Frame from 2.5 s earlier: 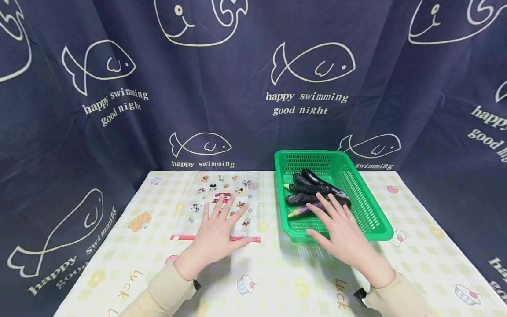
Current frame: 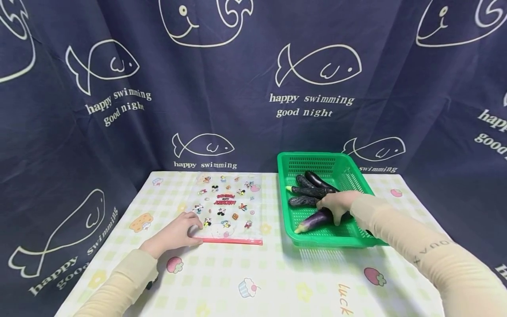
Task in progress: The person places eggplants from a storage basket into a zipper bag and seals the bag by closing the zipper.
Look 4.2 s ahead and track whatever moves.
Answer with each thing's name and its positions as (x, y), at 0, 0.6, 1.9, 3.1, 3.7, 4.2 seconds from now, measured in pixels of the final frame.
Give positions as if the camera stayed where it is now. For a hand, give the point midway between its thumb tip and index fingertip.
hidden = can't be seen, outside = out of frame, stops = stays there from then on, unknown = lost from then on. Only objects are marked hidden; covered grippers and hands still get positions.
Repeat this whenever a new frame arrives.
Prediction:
large purple eggplant: (322, 217) (324, 214) (323, 191) (294, 200) (277, 213) (260, 221)
left hand: (206, 237) (201, 238) (197, 230) (198, 223) stops
right hand: (332, 220) (335, 214) (335, 191) (301, 204) (279, 215) (263, 224)

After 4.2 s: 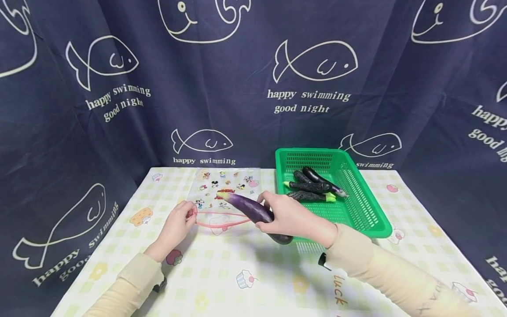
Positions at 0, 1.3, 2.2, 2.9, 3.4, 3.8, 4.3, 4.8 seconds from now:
large purple eggplant: (259, 213) (248, 235) (244, 234) stops
right hand: (262, 216) (250, 237) (247, 234) (243, 234) (238, 232) (238, 235) (240, 238) (249, 248)

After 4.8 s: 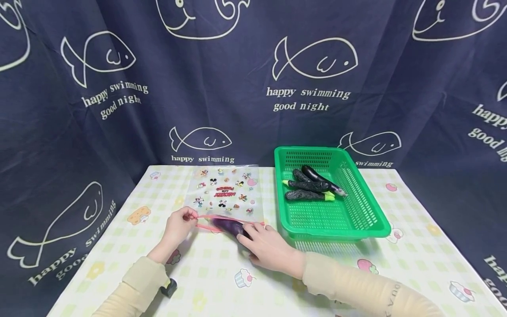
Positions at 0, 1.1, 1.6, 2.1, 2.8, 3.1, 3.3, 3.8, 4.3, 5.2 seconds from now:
large purple eggplant: (239, 232) (235, 228) (230, 224) (228, 220) (227, 217) (227, 218) (228, 217) (228, 217) (227, 216) (223, 208)
right hand: (247, 247) (241, 244) (237, 239) (234, 233) (234, 236) (236, 240) (238, 243) (240, 246) (237, 240) (234, 232)

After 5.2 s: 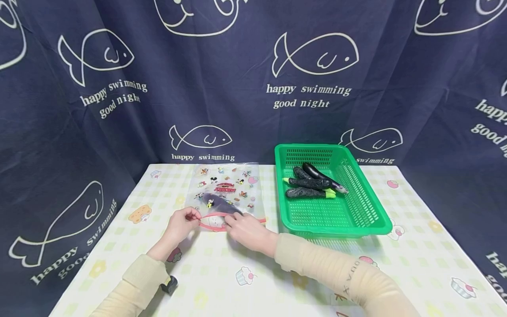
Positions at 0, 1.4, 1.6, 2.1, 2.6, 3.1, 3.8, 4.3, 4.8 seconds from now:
right hand: (235, 231) (244, 236) (247, 241) (253, 236) (258, 224) (274, 206) (294, 181) (303, 175) (311, 175)

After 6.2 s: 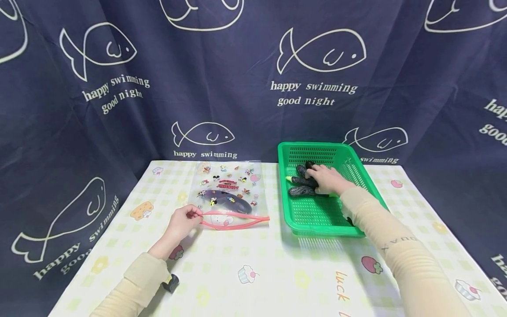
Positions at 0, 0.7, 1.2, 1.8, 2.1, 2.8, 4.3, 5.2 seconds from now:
wrinkled dark eggplant with green stem: (310, 182) (310, 181) (311, 179) (312, 176) (312, 174) (310, 167) (288, 171) (275, 194)
right hand: (317, 186) (316, 185) (318, 182) (320, 177) (320, 177) (319, 170) (298, 173) (286, 198)

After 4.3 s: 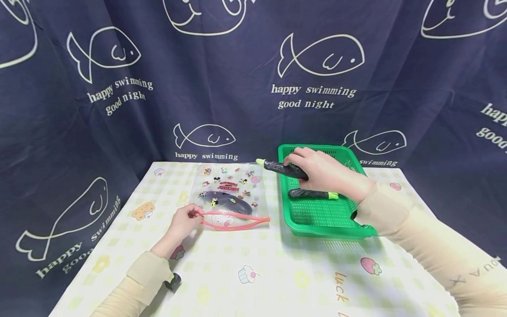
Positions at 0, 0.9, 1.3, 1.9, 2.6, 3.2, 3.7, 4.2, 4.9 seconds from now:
wrinkled dark eggplant with green stem: (288, 171) (274, 194) (266, 207) (260, 225) (257, 234) (257, 234) (256, 232) (254, 233) (250, 227)
right hand: (298, 174) (286, 198) (277, 212) (269, 228) (266, 239) (265, 237) (263, 236) (257, 235) (253, 231)

